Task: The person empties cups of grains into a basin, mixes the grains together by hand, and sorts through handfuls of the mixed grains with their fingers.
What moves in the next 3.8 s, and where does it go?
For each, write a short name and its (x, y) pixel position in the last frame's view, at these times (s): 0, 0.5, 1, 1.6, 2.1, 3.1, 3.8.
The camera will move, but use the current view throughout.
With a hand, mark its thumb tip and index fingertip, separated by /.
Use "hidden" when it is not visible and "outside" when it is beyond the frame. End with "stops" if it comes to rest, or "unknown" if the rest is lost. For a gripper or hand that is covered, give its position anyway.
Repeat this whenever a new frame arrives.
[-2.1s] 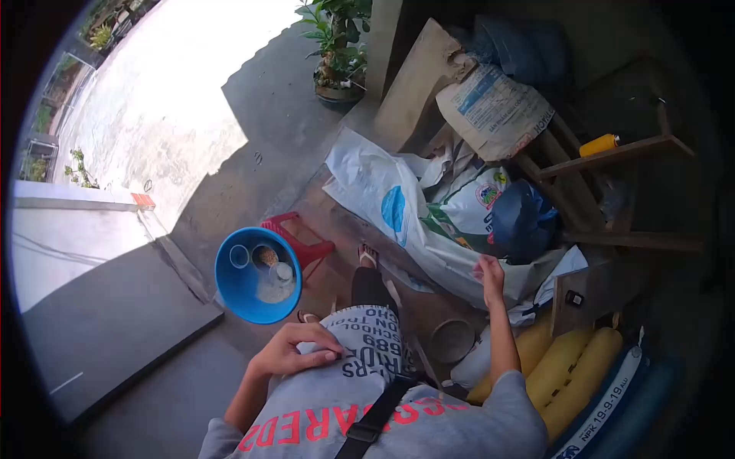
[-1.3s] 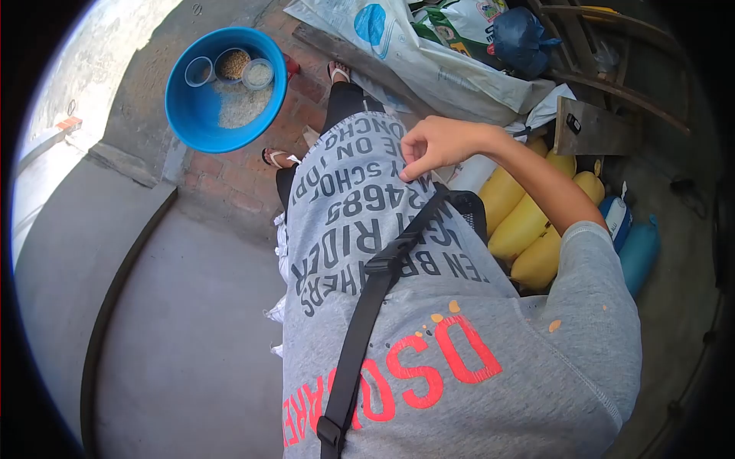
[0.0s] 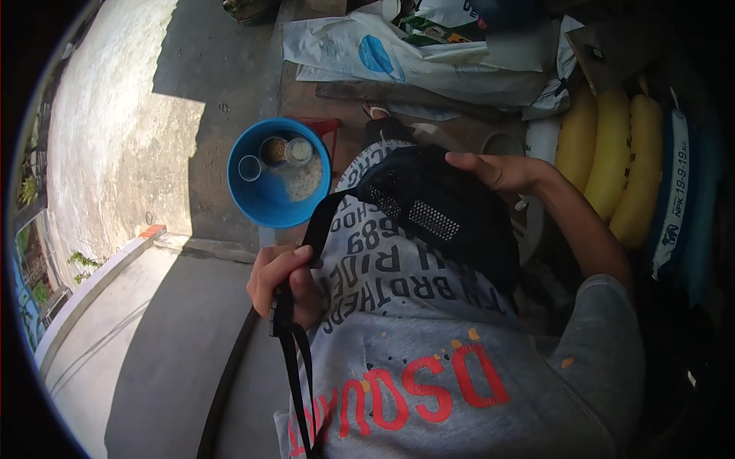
blue plastic basin: (279, 173) (279, 173) (279, 173) (279, 173) (279, 173) (281, 174) (308, 196)
left hand: (301, 270)/(300, 245) (413, 168)/(412, 156) (383, 171)/(371, 164) (396, 160)/(398, 158) (398, 160)/(399, 155) (312, 202)/(315, 198) (349, 222)/(346, 221)
right hand: (446, 170)/(428, 169) (484, 154)/(480, 154) (442, 145)/(447, 135) (429, 142)/(429, 137) (422, 122)/(422, 126) (314, 121)/(306, 115) (453, 121)/(441, 128)

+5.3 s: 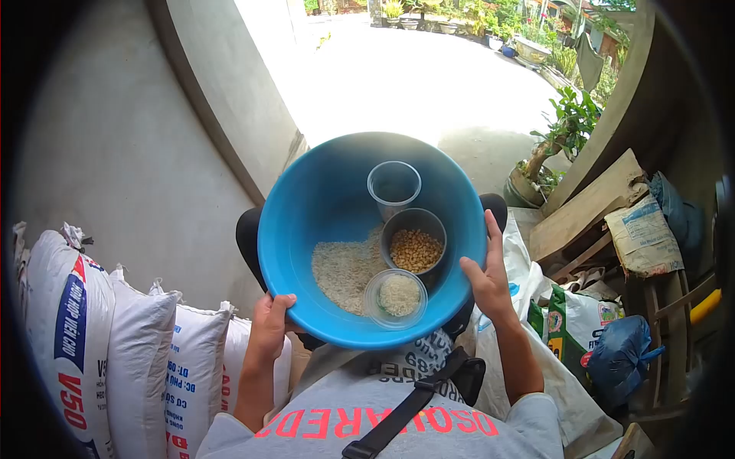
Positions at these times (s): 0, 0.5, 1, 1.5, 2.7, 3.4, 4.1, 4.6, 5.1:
blue plastic basin: (372, 241) (408, 250) (407, 260) (401, 244) (389, 232) stops
dark grey cup: (415, 241) (415, 241) (415, 241) (415, 241) (415, 241) (404, 239) (375, 258) (379, 254) (407, 255)
clear plastic rice cup: (395, 298) (395, 298) (395, 298) (429, 280) (370, 239) (361, 239) stops
left hand: (289, 295)/(294, 292) (342, 306)/(340, 311) (372, 303)/(361, 304) (416, 275)/(417, 264) (360, 229)/(358, 227) (348, 224)/(351, 219) (346, 232)/(348, 226) (370, 253)/(349, 219) (369, 252)/(350, 223)
right hand: (464, 257)/(490, 210) (497, 268)/(516, 229) (486, 267)/(495, 236) (475, 248)/(483, 222) (441, 230)/(453, 204) (419, 238)/(430, 207) (407, 262)/(413, 237) (410, 263)/(414, 239) (422, 264)/(447, 251)

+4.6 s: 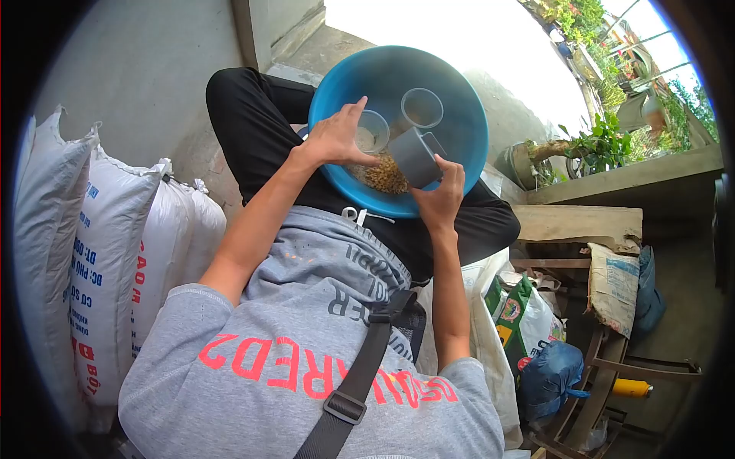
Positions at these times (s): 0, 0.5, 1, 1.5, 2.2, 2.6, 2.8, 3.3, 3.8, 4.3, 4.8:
dark grey cup: (417, 157) (451, 175) (469, 182) (477, 185) (474, 182) stops
clear plastic rice cup: (369, 132) (371, 126) (355, 108) (386, 130) (374, 98) (381, 79) (368, 104) (185, 84) (201, 116) hidden hidden
clear plastic cup with green print: (420, 109) (420, 109) (420, 109) (420, 109) (420, 109) (420, 109) (420, 109) (420, 109) (420, 109) (435, 100) (393, 140)
left hand: (374, 148)/(365, 97) (374, 148)/(364, 102) (368, 111)/(354, 79) (376, 149)/(395, 113) (367, 105)/(396, 99) (369, 98)/(403, 66) (377, 125)/(377, 85) (203, 63)/(142, 65) (360, 134)/(356, 78) (442, 125)/(429, 96) (362, 129)/(394, 112)
right hand: (415, 182)/(438, 157) (432, 191)/(469, 191) (463, 197)/(486, 201) (475, 201)/(490, 205) (470, 197)/(487, 203) (467, 195)/(485, 200) (469, 197)/(485, 201) (473, 197)/(484, 200) (476, 197)/(484, 198) stops

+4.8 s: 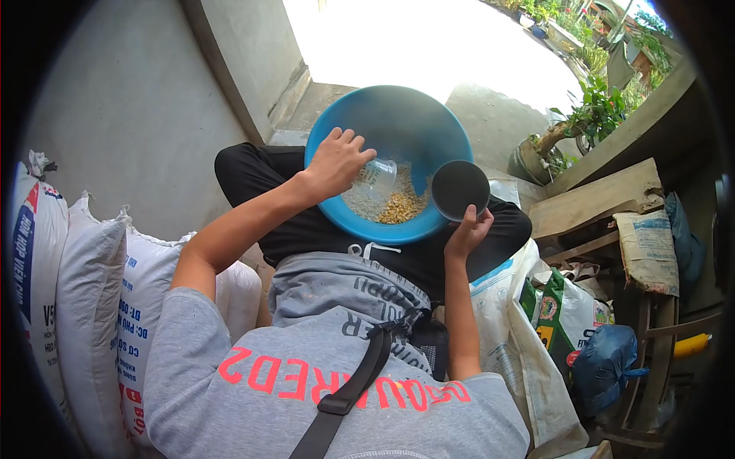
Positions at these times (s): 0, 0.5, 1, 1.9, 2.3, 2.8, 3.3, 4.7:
dark grey cup: (459, 190) (455, 191) (388, 135) (388, 152) stops
clear plastic cup with green print: (373, 176) (305, 123) (209, 230) hidden hidden hidden hidden hidden
left hand: (347, 174)/(370, 151) (303, 141)/(298, 98) (338, 159)/(334, 138) (368, 181)/(368, 171) (382, 202)/(360, 183) (376, 187)/(378, 175) (388, 204)/(370, 179) (390, 209)/(370, 185)
right hand: (472, 204)/(478, 204) (470, 204)/(479, 204) (411, 131)/(420, 140) (402, 178)/(398, 177) (395, 192)/(407, 193) (391, 184)/(385, 179) (390, 192)/(401, 181) (385, 192)/(392, 181)

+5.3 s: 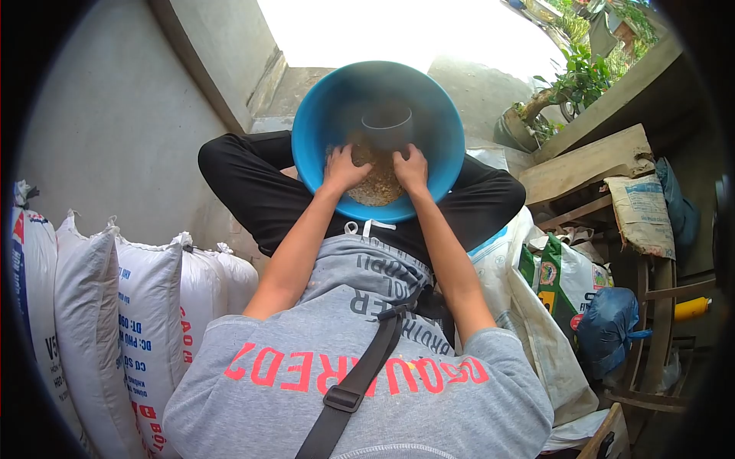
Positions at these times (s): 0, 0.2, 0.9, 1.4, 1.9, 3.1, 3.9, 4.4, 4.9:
dark grey cup: (387, 124) (387, 124) (375, 133) (363, 127) (340, 142) stops
left hand: (366, 166)/(349, 142) (379, 191)/(356, 156) (359, 169)/(353, 154) (361, 170)/(344, 155) (370, 184)/(356, 179) (403, 181)/(410, 169) (384, 174)/(386, 167) (386, 190)/(386, 178) (386, 191)/(386, 183)
right hand: (393, 153)/(404, 147) (385, 165)/(406, 156) (383, 148)/(394, 152) (383, 123)/(388, 121) (390, 115)/(389, 131) (402, 169)/(391, 162) (407, 163)/(391, 152) (396, 163)/(375, 156) (393, 165)/(372, 160)

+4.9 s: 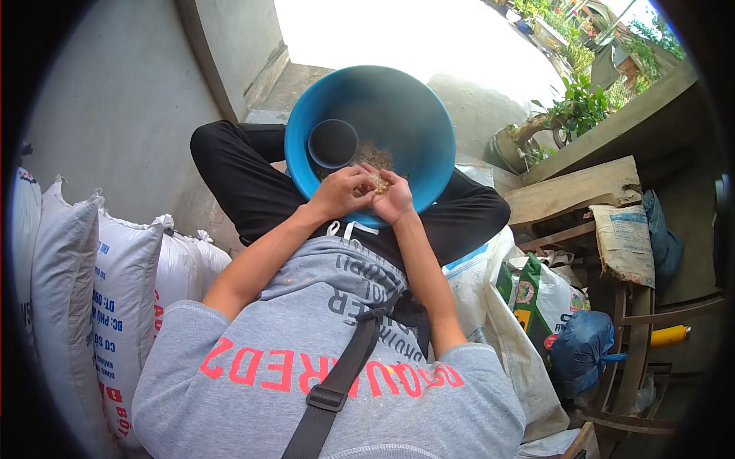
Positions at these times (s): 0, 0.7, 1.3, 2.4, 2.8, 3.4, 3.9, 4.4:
left hand: (373, 195)/(374, 187) (339, 147)/(337, 142) (370, 190)/(374, 182) (371, 192)/(374, 184) (371, 191)/(372, 184) (347, 156)/(349, 148) (365, 182)/(366, 173) (355, 167)/(356, 158)

